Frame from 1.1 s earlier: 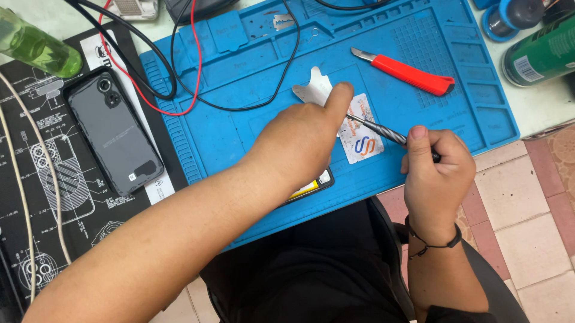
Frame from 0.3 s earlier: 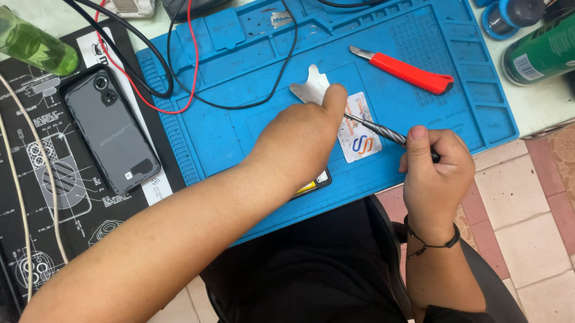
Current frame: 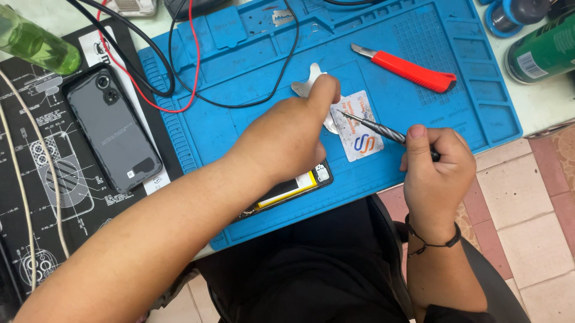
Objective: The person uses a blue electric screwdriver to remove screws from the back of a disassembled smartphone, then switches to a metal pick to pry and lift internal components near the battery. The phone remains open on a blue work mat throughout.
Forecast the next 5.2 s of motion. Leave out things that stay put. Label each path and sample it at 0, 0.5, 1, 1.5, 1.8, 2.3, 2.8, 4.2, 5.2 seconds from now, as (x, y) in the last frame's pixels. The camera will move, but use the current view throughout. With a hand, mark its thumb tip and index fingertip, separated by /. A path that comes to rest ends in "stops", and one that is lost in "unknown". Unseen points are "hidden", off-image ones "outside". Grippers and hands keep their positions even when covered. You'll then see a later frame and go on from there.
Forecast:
slim metal precision screwdriver: (390, 134) (381, 137) (382, 137) (383, 138) (384, 139) (385, 142) (395, 140) (371, 143) (287, 142)
left hand: (314, 150)/(327, 99) (312, 157)/(309, 142) (312, 155)/(313, 138) (314, 148)/(312, 139) (315, 151)/(306, 139) (313, 135)/(319, 117) (314, 142)/(326, 117) (323, 159)/(328, 125) (249, 172)/(258, 138)
right hand: (414, 125)/(410, 146) (401, 127)/(406, 145) (402, 128)/(406, 145) (403, 130)/(407, 147) (406, 129)/(408, 148) (407, 131)/(407, 154) (425, 131)/(416, 156) (390, 125)/(390, 154) (292, 145)/(301, 128)

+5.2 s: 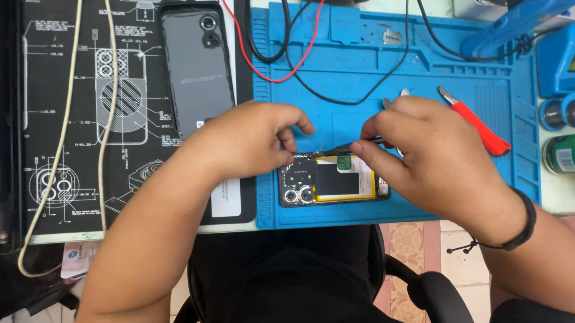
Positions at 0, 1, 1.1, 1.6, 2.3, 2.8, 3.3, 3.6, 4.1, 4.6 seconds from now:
slim metal precision screwdriver: (352, 147) (335, 148) (333, 148) (340, 148) (393, 132) (393, 135) (371, 163) (346, 172) hidden hidden
dark gray phone back cover: (199, 72) (199, 72) (199, 72) (199, 72) (199, 72) (199, 72) (199, 72) (172, 68) stops
left hand: (288, 161)/(308, 132) (286, 150)/(304, 130) (285, 152)/(305, 128) (295, 172)/(310, 135) (324, 157)/(326, 145) (328, 159)/(329, 148) (339, 131)/(320, 119) (292, 94)/(265, 77) (328, 123)/(324, 100) (315, 138)/(321, 111)
right hand: (355, 151)/(372, 139) (337, 166)/(324, 131) (346, 157)/(336, 132) (353, 160)/(332, 134) (399, 126)/(404, 125) (397, 125)/(401, 127) (371, 162)/(382, 155) (355, 182)/(369, 174) (352, 180)/(319, 167) (360, 187)/(321, 173)

